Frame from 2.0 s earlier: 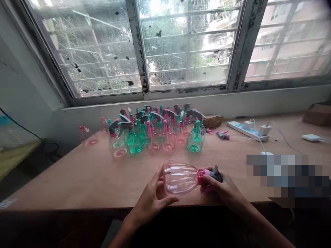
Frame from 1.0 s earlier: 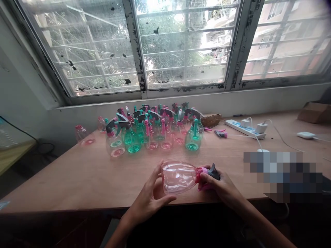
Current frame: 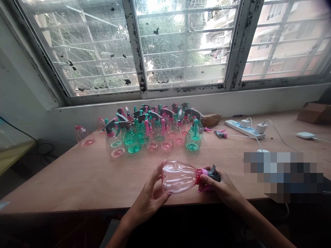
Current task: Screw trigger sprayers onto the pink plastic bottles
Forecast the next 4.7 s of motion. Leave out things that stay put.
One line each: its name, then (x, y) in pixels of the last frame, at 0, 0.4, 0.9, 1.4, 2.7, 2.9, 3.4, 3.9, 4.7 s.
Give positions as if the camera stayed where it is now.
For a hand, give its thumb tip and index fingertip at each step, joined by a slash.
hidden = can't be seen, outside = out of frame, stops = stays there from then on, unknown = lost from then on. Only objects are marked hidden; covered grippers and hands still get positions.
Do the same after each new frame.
clear pink plastic bottle: (179, 177) (179, 176) (179, 176) (178, 176) (179, 177) (180, 176) (181, 176) (180, 182) (185, 159)
pink and black trigger sprayer: (212, 175) (212, 176) (211, 177) (210, 178) (211, 177) (212, 176) (211, 176) (211, 175) (191, 138)
left hand: (170, 192)/(163, 162) (171, 192)/(163, 161) (172, 194)/(163, 162) (172, 195)/(161, 162) (171, 193)/(163, 162) (170, 191)/(164, 163) (172, 194)/(163, 162) (174, 197)/(168, 166) (180, 202)/(182, 181)
right hand: (201, 176)/(200, 177) (201, 178)/(200, 179) (200, 178)/(199, 180) (198, 179)/(197, 182) (201, 174)/(198, 183) (201, 173)/(199, 185) (202, 171)/(201, 185) (201, 172)/(210, 193) (183, 139)/(185, 137)

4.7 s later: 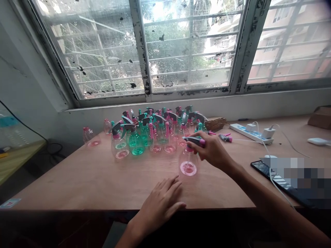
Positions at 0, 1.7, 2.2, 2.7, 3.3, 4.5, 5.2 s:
clear pink plastic bottle: (189, 163) (184, 148) stops
pink and black trigger sprayer: (195, 141) (186, 130) stops
clear pink plastic bottle: (92, 139) (92, 139) (106, 134) (138, 151) (182, 172) (180, 173) (184, 179)
pink and black trigger sprayer: (226, 138) (232, 109) (260, 71) (220, 159) (244, 162) (250, 159) (213, 168)
left hand: (184, 206)/(186, 184) (105, 133)/(87, 133) (114, 131)/(96, 133) unknown
right hand: (187, 142)/(190, 140) (235, 105)/(230, 111) (246, 78)/(235, 80) (220, 161)/(209, 164) (248, 156)/(234, 162) (256, 160)/(236, 162) (207, 169)/(204, 176)

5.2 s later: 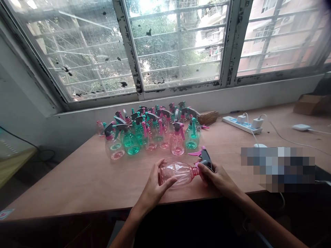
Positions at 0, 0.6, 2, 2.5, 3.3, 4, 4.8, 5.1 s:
pink and black trigger sprayer: (205, 161) (207, 164) (213, 164) stops
left hand: (174, 177)/(164, 159) (179, 187)/(166, 160) (175, 188)/(161, 157) (175, 189)/(163, 156) (177, 190)/(162, 156) (174, 184)/(162, 156) (177, 192)/(161, 156) (176, 193)/(163, 158)
right hand: (199, 163)/(197, 169) (195, 170)/(197, 165) (198, 167)/(198, 165) stops

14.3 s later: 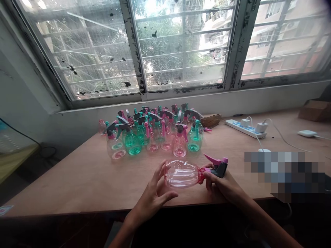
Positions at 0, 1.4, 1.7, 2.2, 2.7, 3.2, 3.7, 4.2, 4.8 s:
left hand: (175, 190)/(165, 159) (174, 193)/(165, 161) (173, 190)/(165, 161) (174, 193)/(166, 163) (175, 195)/(170, 167) (174, 195)/(167, 163) (176, 195)/(167, 163) (173, 193)/(166, 162) (176, 196)/(166, 162)
right hand: (203, 171)/(202, 171) (201, 169)/(203, 173) (202, 169)/(203, 176) (204, 170)/(206, 179) (204, 169)/(205, 178) (204, 169)/(205, 178) (203, 170)/(205, 178) (201, 176)/(200, 179) (202, 175)/(200, 180)

